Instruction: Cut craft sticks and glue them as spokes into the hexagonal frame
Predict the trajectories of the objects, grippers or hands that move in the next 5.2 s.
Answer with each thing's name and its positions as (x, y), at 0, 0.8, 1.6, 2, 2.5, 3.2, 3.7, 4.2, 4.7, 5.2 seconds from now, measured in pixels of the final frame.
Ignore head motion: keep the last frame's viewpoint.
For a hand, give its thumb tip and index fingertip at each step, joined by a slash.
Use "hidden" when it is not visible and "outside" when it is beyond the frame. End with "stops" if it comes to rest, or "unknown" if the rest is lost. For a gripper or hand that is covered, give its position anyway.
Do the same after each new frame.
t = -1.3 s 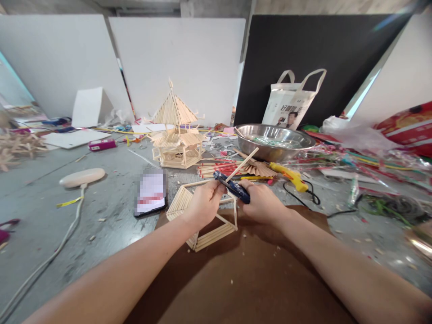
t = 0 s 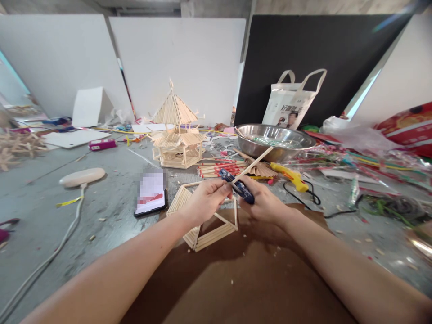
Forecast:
right hand: (242, 200)/(232, 184) (244, 201)/(237, 193) (241, 198)/(232, 183) (242, 200)/(232, 187) (242, 199)/(238, 194) (239, 198)/(231, 182) (240, 199)/(232, 184) (242, 200)/(235, 191) stops

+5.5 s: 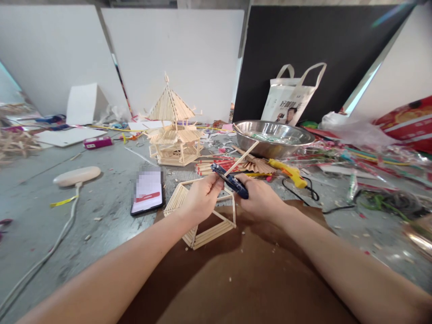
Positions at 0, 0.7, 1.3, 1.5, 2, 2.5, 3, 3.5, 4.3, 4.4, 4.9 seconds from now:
blue-handled cutters: (239, 187) (242, 190) (244, 192) (245, 192) (242, 189) (242, 179) (248, 178) (255, 191) (249, 186) stops
wooden craft stick: (240, 160) (245, 163) (247, 167) (247, 166) (243, 162) (219, 179) (220, 176) (224, 183) (221, 181) (221, 181) (212, 206)
left hand: (223, 180)/(226, 189) (227, 183)/(222, 195) (226, 188)/(223, 199) (227, 187)/(222, 199) (227, 181)/(221, 193) (225, 178)/(224, 191) (222, 177)/(226, 186) (228, 186)/(227, 191) (224, 184)/(223, 187) (225, 184)/(224, 188) (224, 197)/(219, 202)
right hand: (237, 194)/(233, 185) (239, 196)/(229, 181) (240, 199)/(231, 187) (241, 199)/(234, 190) (240, 196)/(240, 193) (240, 187)/(243, 183) (241, 183)/(254, 171) (245, 176)/(246, 175) (251, 312)/(251, 306) (252, 299)/(251, 302) (244, 174)/(239, 169)

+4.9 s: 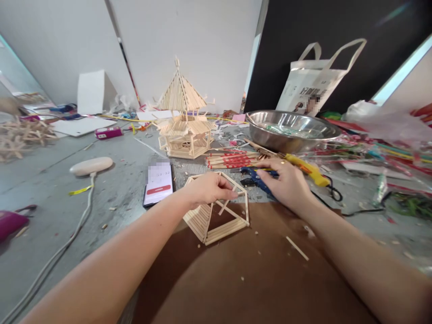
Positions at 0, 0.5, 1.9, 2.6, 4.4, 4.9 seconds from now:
blue-handled cutters: (264, 184) (273, 194) stops
yellow hot glue gun: (309, 168) (309, 168) (309, 168) (309, 168) (297, 163) (303, 158)
wooden craft stick: (226, 203) (221, 218) (227, 219) (225, 220) (224, 220) (224, 214)
left hand: (240, 196)/(232, 200) (231, 220)/(229, 217) (230, 223)/(227, 223) (230, 222)/(227, 222) (231, 222)/(229, 223) (229, 208)/(227, 215)
right hand: (260, 171)/(255, 165) (238, 199)/(234, 197) (236, 205)/(233, 205) (236, 206)/(233, 205) (292, 165)/(297, 163) unknown

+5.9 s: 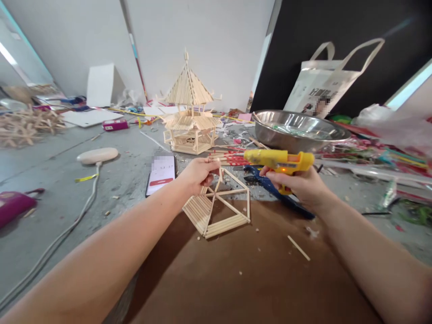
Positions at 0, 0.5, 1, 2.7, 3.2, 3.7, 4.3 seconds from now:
yellow hot glue gun: (281, 163) (266, 183) (266, 182) hidden (275, 167) (284, 161) (293, 154)
wooden craft stick: (220, 169) (216, 164) (216, 164) (227, 173) stops
left hand: (222, 163)/(219, 167) (216, 158)/(214, 164) (216, 158)/(215, 165) (231, 167)/(229, 170) stops
right hand: (268, 174)/(266, 169) (252, 191)/(257, 191) (251, 191)/(255, 190) unknown

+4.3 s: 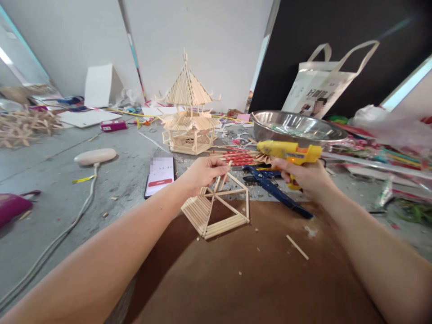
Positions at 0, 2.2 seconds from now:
yellow hot glue gun: (292, 154) (299, 163)
wooden craft stick: (226, 176) (221, 219)
left hand: (232, 169)/(229, 173) (230, 217)/(227, 218)
right hand: (275, 162)/(278, 166) (301, 160)/(299, 179)

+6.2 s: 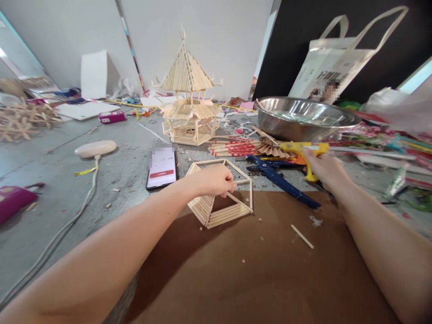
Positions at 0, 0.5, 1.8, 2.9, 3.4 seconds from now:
left hand: (235, 187)/(231, 194) (232, 166)/(228, 171) (225, 161)/(224, 166) (224, 159)/(227, 161) (223, 159)/(226, 161)
right hand: (305, 150)/(305, 168) (307, 150)/(311, 166) (315, 141)/(315, 151) unknown

